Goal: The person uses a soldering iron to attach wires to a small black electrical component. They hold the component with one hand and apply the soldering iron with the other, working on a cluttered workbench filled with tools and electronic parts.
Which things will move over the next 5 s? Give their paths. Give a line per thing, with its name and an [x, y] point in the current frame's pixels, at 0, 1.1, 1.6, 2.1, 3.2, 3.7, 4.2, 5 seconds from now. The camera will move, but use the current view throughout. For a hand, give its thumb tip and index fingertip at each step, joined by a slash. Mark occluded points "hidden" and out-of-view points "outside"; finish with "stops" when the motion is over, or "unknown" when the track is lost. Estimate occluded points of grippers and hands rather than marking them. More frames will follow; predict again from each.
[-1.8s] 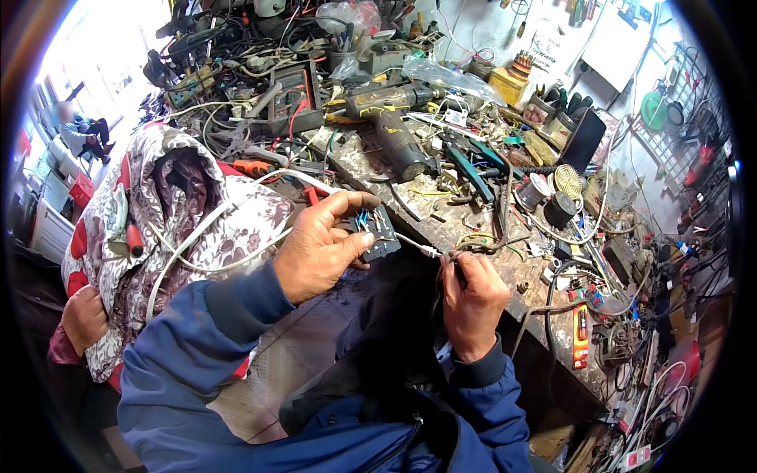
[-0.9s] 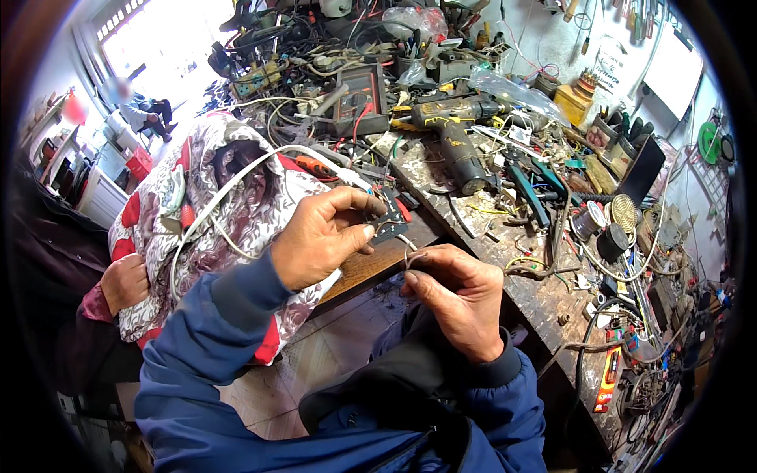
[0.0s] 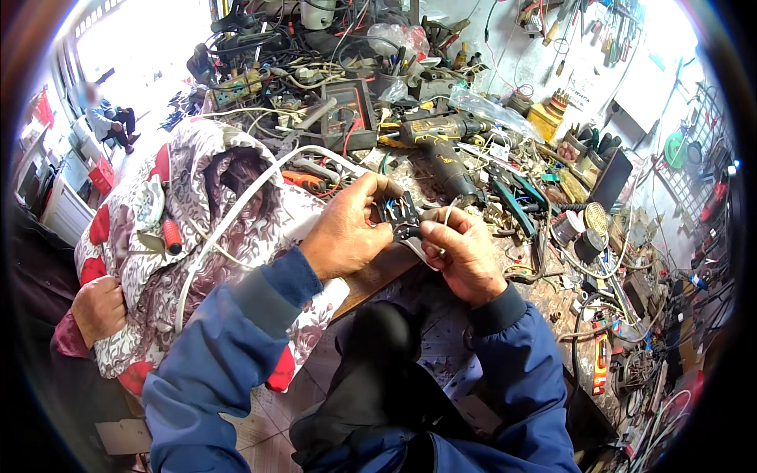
small black electrical component with white cord: [400, 216] [380, 208] [391, 205] [397, 211] [399, 215] [409, 225] [409, 232] [404, 216]
short white wire with connector: [433, 242] [395, 246] [396, 254] [396, 263] [392, 259] [390, 278] [391, 280] [394, 272]
left hand: [389, 227]/[401, 193] [371, 223]/[383, 205] [384, 222]/[386, 209] [399, 245]/[396, 213] [384, 230]/[393, 211] [404, 259]/[404, 229] [397, 267]/[403, 238] [390, 247]/[387, 237]
right hand: [425, 222]/[426, 225] [401, 242]/[394, 234] [398, 245]/[392, 256] [394, 245]/[390, 242] [406, 242]/[405, 248] [410, 243]/[407, 256] [426, 233]/[409, 251] [413, 223]/[415, 224]

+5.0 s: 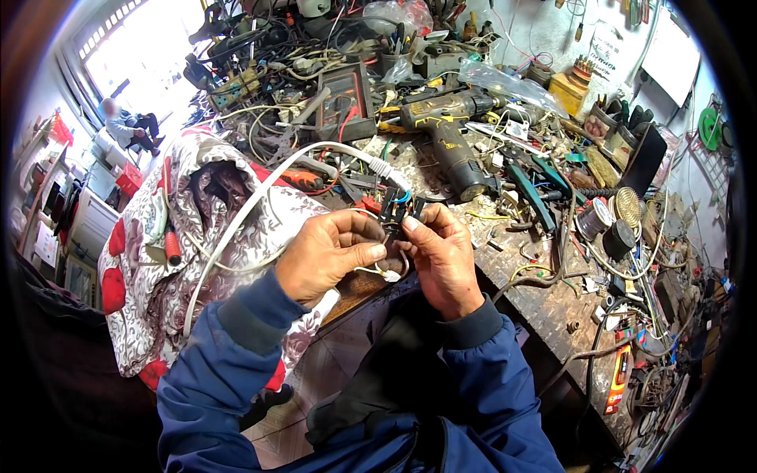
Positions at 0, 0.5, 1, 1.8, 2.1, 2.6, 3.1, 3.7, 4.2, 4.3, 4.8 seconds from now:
small black electrical component with white cord: [400, 213] [383, 217] [381, 216] [380, 221] [379, 220] [362, 215] [356, 215] [390, 220] [387, 215] [390, 214] [381, 219]
short white wire with connector: [389, 274] [378, 284] [373, 284] [378, 285] [380, 285] [364, 273] [360, 274] [389, 285] [388, 279] [392, 280] [383, 287]
blue-handled soldering iron: hidden hidden hidden hidden hidden hidden [723, 274] hidden [679, 329] [608, 346] [467, 300]
left hand: [381, 249]/[382, 236] [379, 245]/[386, 234] [377, 243]/[384, 235] [380, 241]/[387, 237] [375, 245]/[383, 237] [359, 237]/[367, 233] [353, 240]/[362, 233] [390, 244]/[388, 253] [381, 244]/[389, 236] stops
right hand: [409, 220]/[414, 220] [397, 215]/[402, 225] [394, 218]/[395, 224] [408, 221]/[393, 220] [403, 240]/[391, 230] [525, 383]/[532, 362] [709, 267]/[706, 273] unknown

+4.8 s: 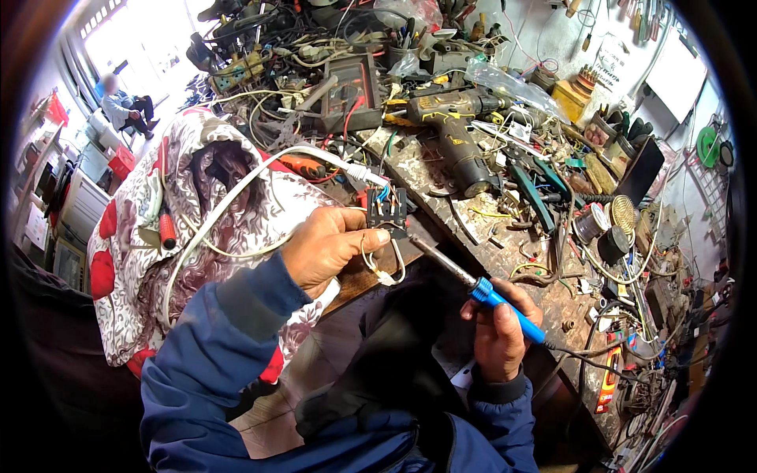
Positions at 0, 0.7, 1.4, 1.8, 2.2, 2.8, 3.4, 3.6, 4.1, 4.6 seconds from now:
right hand: [502, 312]/[493, 280] [496, 306]/[485, 276] [493, 303]/[482, 275] [493, 300]/[480, 274] [495, 298]/[481, 273] [492, 298]/[479, 273] [489, 301]/[479, 273] stops

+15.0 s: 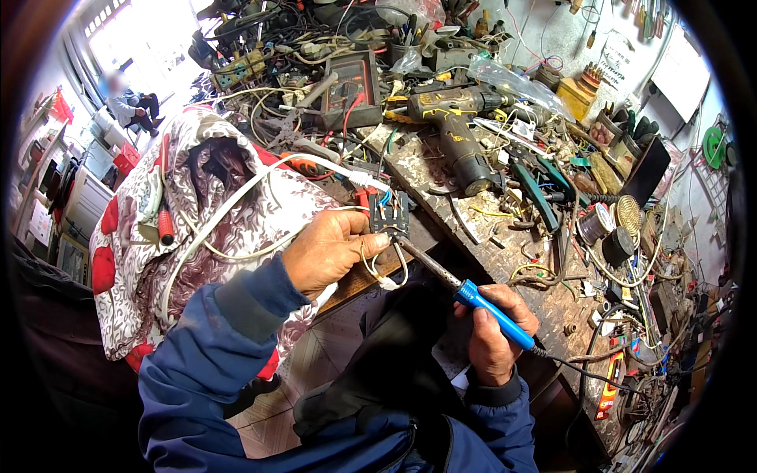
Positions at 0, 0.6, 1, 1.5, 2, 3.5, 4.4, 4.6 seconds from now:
small black electrical component with white cord: [388, 213] [388, 213] [390, 212] [390, 211] [388, 213] [381, 203] [404, 176] [415, 180]
short white wire with connector: [388, 283] [388, 283] [390, 281] [396, 281] [397, 283] [377, 245] [421, 268] [426, 261]
blue-handled soldering iron: [467, 292] [467, 290] [470, 287] [470, 288] [469, 290] [407, 308] [473, 262] [473, 257]
left hand: [385, 242]/[395, 239] [385, 242]/[394, 239] [385, 239]/[399, 226] [383, 239]/[398, 226] [380, 236]/[398, 226] [379, 229]/[391, 219] [404, 190]/[407, 199] [403, 210]/[400, 221]
right hand: [474, 313]/[479, 290] [480, 310]/[481, 287] [487, 306]/[483, 286] [488, 308]/[483, 287] [485, 308]/[480, 287] [394, 334]/[383, 322] [424, 286]/[448, 279] [427, 280]/[450, 270]

